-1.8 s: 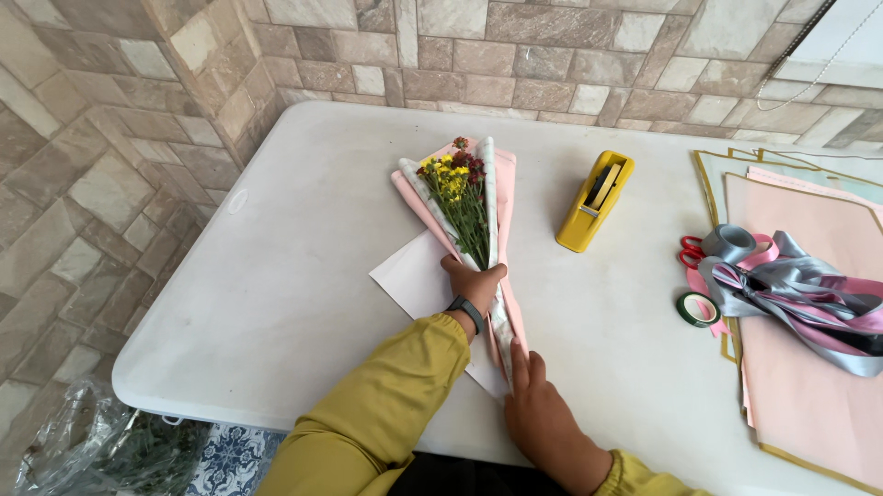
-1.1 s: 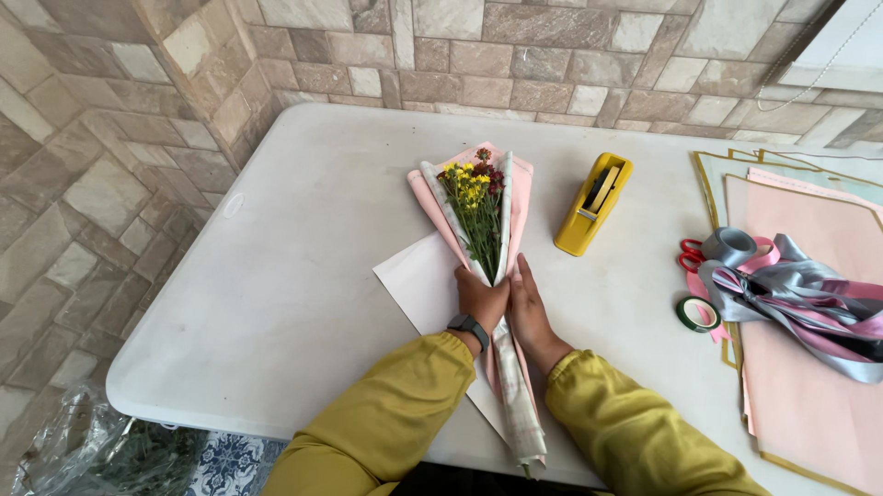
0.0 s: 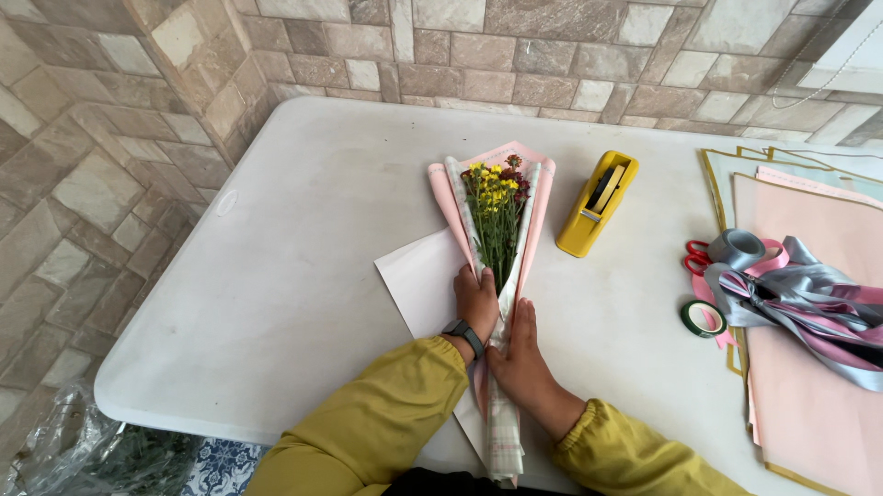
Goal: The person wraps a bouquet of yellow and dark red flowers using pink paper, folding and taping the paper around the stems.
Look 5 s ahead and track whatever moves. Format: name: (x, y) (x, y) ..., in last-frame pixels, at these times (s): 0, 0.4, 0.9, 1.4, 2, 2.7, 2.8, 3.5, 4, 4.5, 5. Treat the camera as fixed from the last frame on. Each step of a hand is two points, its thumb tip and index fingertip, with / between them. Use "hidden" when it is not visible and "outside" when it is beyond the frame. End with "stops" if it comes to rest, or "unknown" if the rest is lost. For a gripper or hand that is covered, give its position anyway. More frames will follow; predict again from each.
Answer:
bouquet of yellow and dark red flowers in pink wrap: (498, 276) (502, 281) (503, 283) (505, 283) (507, 282) (505, 281) (506, 282) (509, 278) (512, 281) (505, 262) (488, 260)
pale pink wrapping paper sheet: (426, 285) (426, 285) (426, 285) (426, 285) (463, 323) (462, 304) (461, 305) (463, 302) (471, 300) (475, 272) (475, 307)
left hand: (485, 267)/(474, 265) (469, 263)/(443, 254) (491, 288)/(463, 268) (406, 256)/(369, 248) (446, 268)/(415, 270) (474, 314)/(480, 317) (475, 318)/(480, 322) (452, 304)/(477, 316) (457, 278)/(468, 289) (460, 233)/(447, 247) (486, 247)/(462, 237)
right hand: (491, 346)/(524, 301) (478, 352)/(517, 311) (496, 365)/(503, 319) (500, 354)/(496, 317) (500, 353)/(500, 313) (497, 349)/(499, 309) (497, 340)/(499, 304) (476, 342)/(497, 309) (493, 349)/(510, 297) (493, 357)/(506, 303) (487, 361)/(490, 309)

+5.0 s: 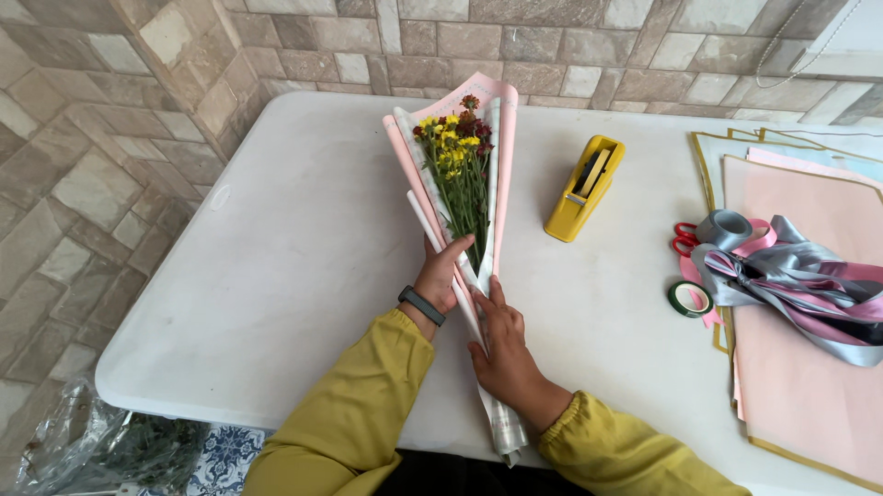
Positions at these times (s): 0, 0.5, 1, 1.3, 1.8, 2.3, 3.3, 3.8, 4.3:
bouquet of yellow and dark red flowers in pink wrap: (475, 248) (459, 259) (476, 255) (468, 260) (467, 260) (480, 254) (501, 246) (484, 257) (446, 265)
pale pink wrapping paper sheet: (461, 293) (457, 306) (463, 306) (461, 305) (458, 311) (461, 316) (453, 284) (445, 311) (482, 356)
left hand: (471, 235)/(450, 227) (412, 213)/(421, 223) (447, 236)/(466, 242) (451, 262)/(450, 259) (439, 265)/(452, 264) (446, 267)/(452, 266) (438, 272)/(407, 262) (411, 294)/(380, 235) (467, 325)/(503, 285)
right hand: (475, 347)/(476, 295) (475, 354)/(464, 302) (477, 343)/(475, 292) (474, 342)/(476, 288) (470, 324)/(485, 278) (487, 325)/(495, 277) (506, 312)/(518, 266) (499, 323)/(502, 279) (537, 332)/(508, 292)

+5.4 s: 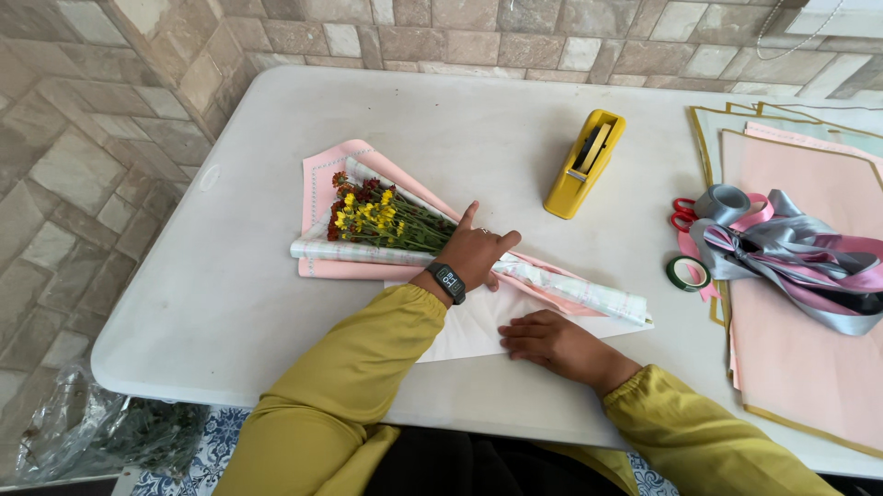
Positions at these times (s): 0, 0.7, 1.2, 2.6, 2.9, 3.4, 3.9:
pale pink wrapping paper sheet: (473, 328) (472, 326) (470, 330) (467, 312) (467, 295) (473, 295) (481, 288)
left hand: (494, 287)/(511, 243) (495, 288)/(506, 248) (488, 292)/(506, 252) (412, 331)/(426, 320) (404, 282)/(403, 296) (407, 302)/(409, 291) (399, 284)/(392, 301)
right hand: (510, 363)/(502, 345) (506, 345)/(501, 335) (506, 370)/(498, 328) (521, 327)/(510, 320) (524, 343)/(506, 306) (564, 317)/(535, 304) (579, 296)/(569, 293)

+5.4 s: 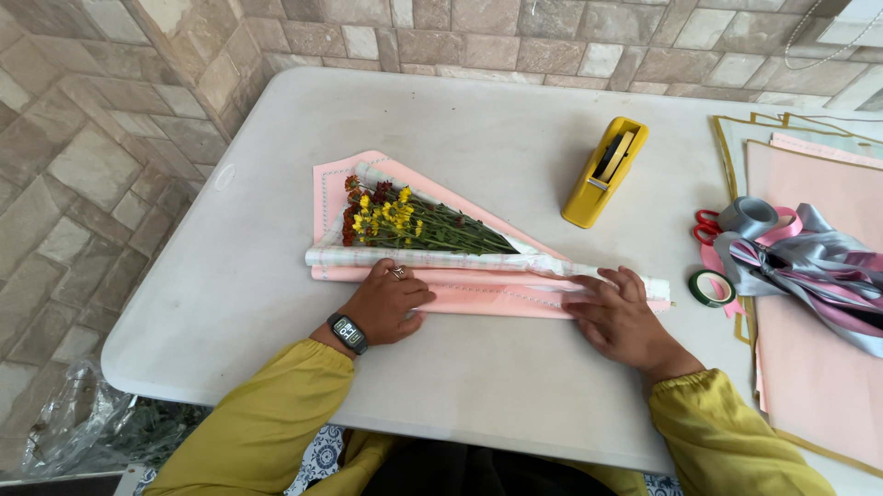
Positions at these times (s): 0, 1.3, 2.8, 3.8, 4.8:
bouquet of yellow and dark red flowers in pink wrap: (462, 244) (462, 247) (460, 260) (424, 264) (417, 258)
pale pink wrapping paper sheet: (497, 296) (499, 279) (458, 285) (406, 280) (397, 276)
left hand: (422, 308)/(425, 302) (456, 274)/(451, 247) (542, 297)/(543, 255) (504, 333)/(490, 294) (499, 287)/(479, 274)
right hand: (581, 318)/(571, 310) (579, 288)/(572, 282) (535, 325)/(543, 292) (535, 327)/(535, 303) (577, 320)/(584, 282)

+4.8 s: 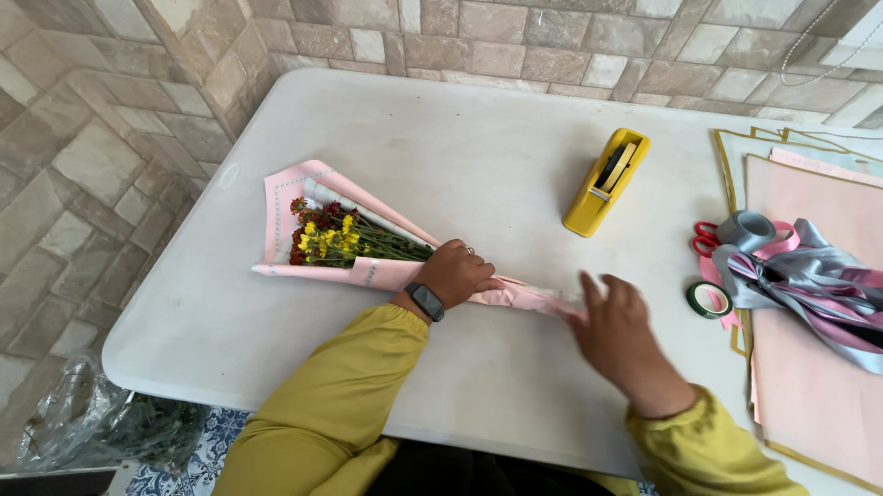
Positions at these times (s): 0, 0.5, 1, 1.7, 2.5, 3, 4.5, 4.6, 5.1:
bouquet of yellow and dark red flowers in pink wrap: (421, 258) (422, 259) (418, 257) (421, 250) (423, 253) (449, 239) (458, 234) stops
pale pink wrapping paper sheet: (400, 276) (399, 276) (397, 274) (407, 263) (423, 269) (455, 255) (461, 251) stops
left hand: (501, 288)/(481, 275) (502, 274)/(486, 269) (504, 279)/(503, 260) (502, 270)/(499, 266) (517, 282)/(511, 266) (549, 261)/(539, 250) (541, 250)/(543, 241) (533, 246)/(535, 240) (535, 249)/(540, 221)
right hand: (577, 323)/(585, 286) (515, 279)/(520, 286) (514, 277)/(514, 274) (511, 287)/(515, 283) (522, 280)/(522, 265) (626, 172)/(615, 198) (582, 224)/(578, 228) (571, 227)/(566, 231) (548, 233)/(547, 229)

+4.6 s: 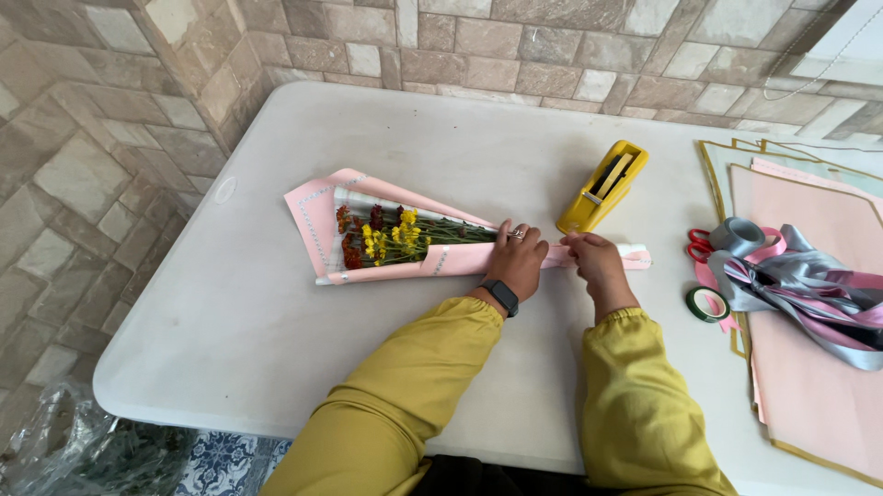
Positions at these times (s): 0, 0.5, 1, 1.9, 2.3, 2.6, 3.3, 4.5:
bouquet of yellow and dark red flowers in pink wrap: (461, 244) (462, 243) (463, 243) (461, 241) (459, 242) (457, 243) (462, 253) (470, 260)
pale pink wrapping paper sheet: (464, 259) (463, 258) (462, 258) (461, 258) (461, 259) (460, 259) (452, 270) (451, 239)
left hand: (538, 253)/(540, 247) (539, 257)/(544, 229) (538, 259)/(544, 239) (536, 260)/(542, 238) (536, 258)/(543, 233) (536, 259)/(550, 219) (528, 286)/(550, 258) (488, 251)/(424, 233)
right hand: (573, 235)/(568, 238) (551, 241)/(550, 237) (571, 228)/(570, 223) (549, 237)/(560, 236) (547, 232)/(558, 232) (543, 229)/(555, 231) (550, 278)/(547, 273) (483, 326)/(500, 304)

